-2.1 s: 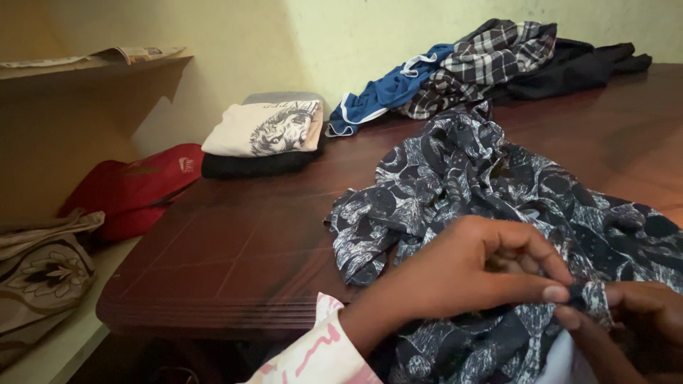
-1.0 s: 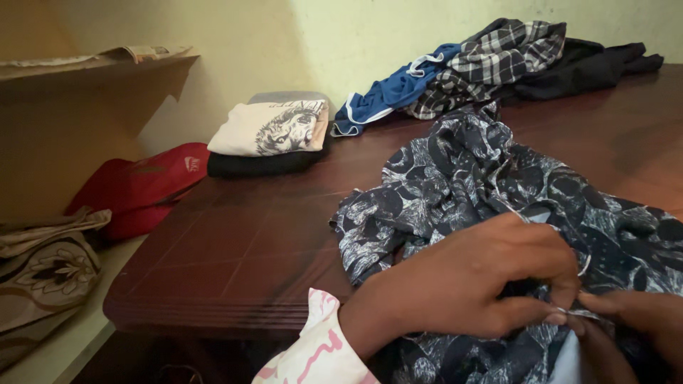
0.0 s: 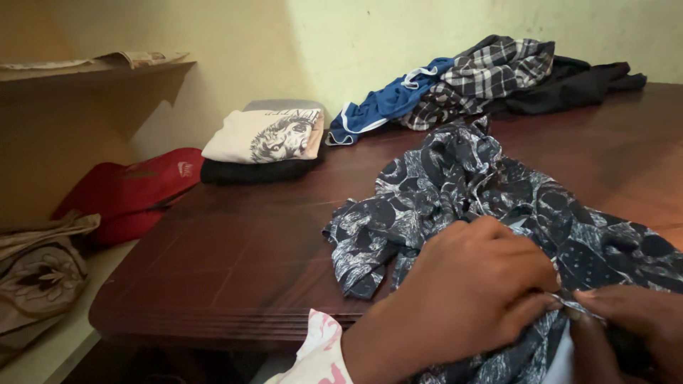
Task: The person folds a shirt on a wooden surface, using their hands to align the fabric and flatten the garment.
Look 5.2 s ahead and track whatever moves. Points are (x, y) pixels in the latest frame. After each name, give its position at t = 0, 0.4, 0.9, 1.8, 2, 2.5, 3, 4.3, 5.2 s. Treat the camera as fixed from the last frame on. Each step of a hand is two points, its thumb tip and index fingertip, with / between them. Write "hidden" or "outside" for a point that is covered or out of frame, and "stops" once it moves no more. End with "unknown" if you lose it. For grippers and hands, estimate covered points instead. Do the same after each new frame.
black and white leaf-print shirt: (502, 240) (501, 242) (503, 243) (499, 235) (490, 234) (473, 243) (467, 241) (462, 224) (471, 223)
left hand: (554, 309)/(543, 295) (548, 291)/(540, 285) (552, 293)/(557, 268) (498, 223)/(495, 216) (461, 180)/(455, 172) (464, 184)/(459, 172) (491, 278)/(478, 229) (431, 291)/(449, 273) (469, 284)/(480, 250)
right hand: (578, 309)/(590, 298) (562, 294)/(576, 287) (569, 281)/(579, 277) (587, 315)/(591, 300) (561, 282)/(562, 272) (529, 264)/(516, 241) (517, 290)/(518, 273) (529, 289)/(544, 290) (520, 300)/(537, 293)

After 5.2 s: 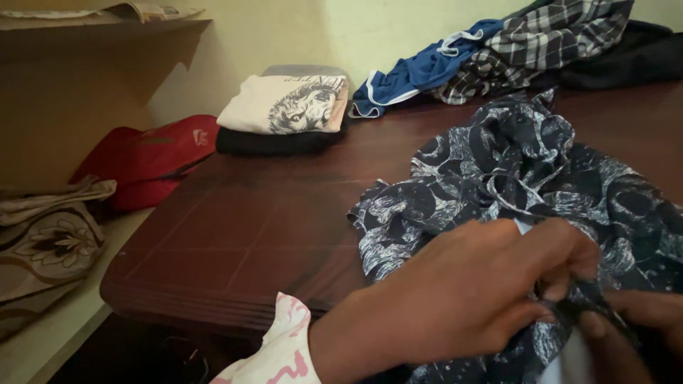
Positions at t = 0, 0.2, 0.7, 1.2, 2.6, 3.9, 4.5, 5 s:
black and white leaf-print shirt: (528, 222) (530, 225) (546, 227) (551, 230) (547, 228) (547, 244) (551, 245) (562, 240)
left hand: (544, 315)/(571, 274) (557, 314)/(610, 255) (576, 310)/(623, 284) (565, 317)/(575, 292) (571, 321)/(570, 298) (574, 326)/(573, 304) (578, 335)/(563, 306) (588, 318)/(575, 294)
right hand: (573, 312)/(595, 305) (570, 317)/(590, 306) (571, 343)/(579, 319) (582, 327)/(598, 304) (584, 331)/(596, 301) (591, 315)/(603, 294) (596, 323)/(603, 296) (597, 315)/(596, 292)

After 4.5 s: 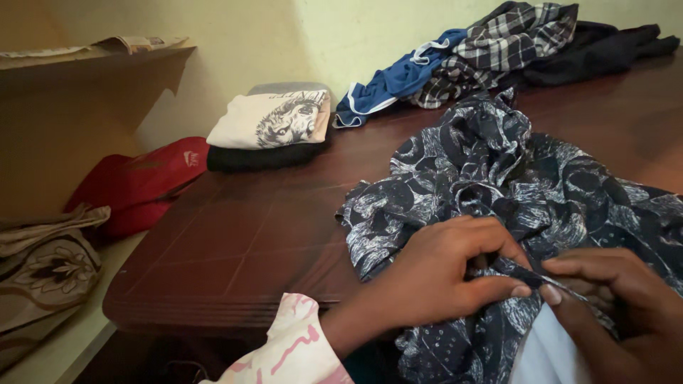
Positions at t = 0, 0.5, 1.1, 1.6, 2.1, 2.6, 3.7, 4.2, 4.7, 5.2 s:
black and white leaf-print shirt: (506, 226) (513, 221) (511, 220) (463, 209) (478, 209) (485, 216) (484, 217) (484, 216) (487, 219) (486, 222)
left hand: (526, 299)/(515, 277) (529, 282)/(520, 263) (488, 238)/(488, 220) (446, 159)/(441, 140) (469, 187)/(467, 172) (479, 190)/(474, 172) (480, 186)/(478, 169) (479, 180)/(479, 164) (480, 185)/(478, 167) (475, 186)/(468, 173)
right hand: (552, 291)/(555, 267) (552, 284)/(550, 264) (514, 246)/(513, 220) (479, 159)/(489, 129) (495, 202)/(493, 182) (508, 203)/(506, 184) (499, 197)/(506, 183) (498, 195)/(502, 182) (498, 193)/(498, 176) (500, 195)/(506, 179)

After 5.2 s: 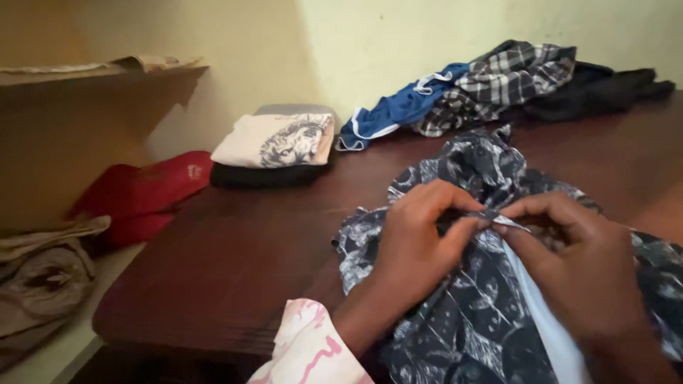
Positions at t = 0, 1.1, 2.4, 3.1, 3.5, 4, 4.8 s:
left hand: (479, 220)/(473, 208) (486, 230)/(483, 217) (491, 233)/(493, 218) (489, 238)/(490, 223) (496, 242)/(487, 228) (501, 248)/(497, 221) (507, 246)/(494, 229)
right hand: (503, 229)/(508, 213) (514, 241)/(521, 225) (517, 245)/(526, 227) (513, 245)/(518, 226) (520, 249)/(520, 230) (523, 250)/(521, 229) (530, 245)/(535, 224)

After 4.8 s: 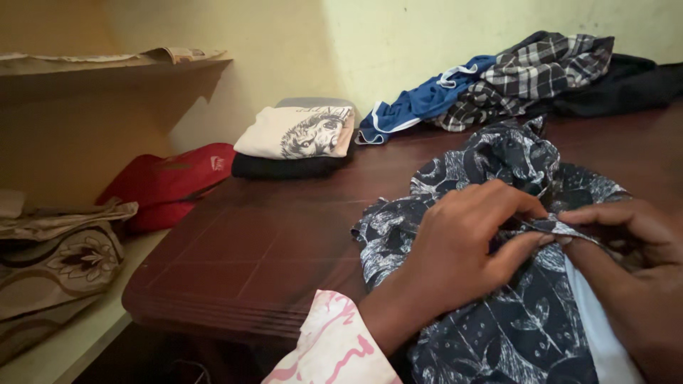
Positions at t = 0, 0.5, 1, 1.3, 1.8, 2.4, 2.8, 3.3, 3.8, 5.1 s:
left hand: (543, 240)/(528, 221) (538, 237)/(537, 217) (541, 237)/(536, 215) (533, 237)/(551, 201) (543, 239)/(543, 215) (537, 236)/(542, 214) (533, 239)/(540, 207) (556, 234)/(535, 218) (558, 241)/(525, 226) (557, 231)/(544, 215)
right hand: (564, 241)/(570, 219) (565, 233)/(569, 213) (559, 237)/(555, 218) (564, 234)/(558, 214) (564, 234)/(563, 211) (543, 242)/(552, 226) (556, 245)/(560, 225) (574, 234)/(562, 220) (576, 237)/(563, 208) (575, 233)/(572, 207)

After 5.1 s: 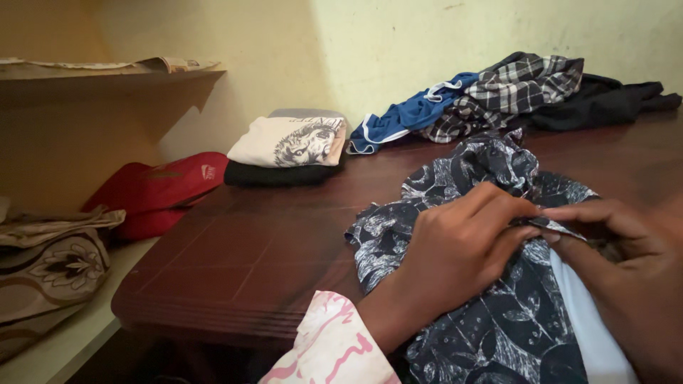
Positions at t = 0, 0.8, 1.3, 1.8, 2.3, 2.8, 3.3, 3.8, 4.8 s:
left hand: (537, 233)/(525, 219) (529, 232)/(516, 221) (525, 234)/(520, 216) (527, 236)/(516, 224) (534, 245)/(518, 233) (531, 244)/(526, 231) (525, 243)/(520, 232) (522, 244)/(516, 236) (526, 251)/(516, 239)
right hand: (554, 237)/(551, 213) (549, 236)/(554, 215) (543, 241)/(556, 208) (547, 248)/(615, 173) (553, 255)/(606, 202) (542, 251)/(565, 226) (544, 257)/(564, 227) (545, 259)/(565, 230) (539, 257)/(552, 225)

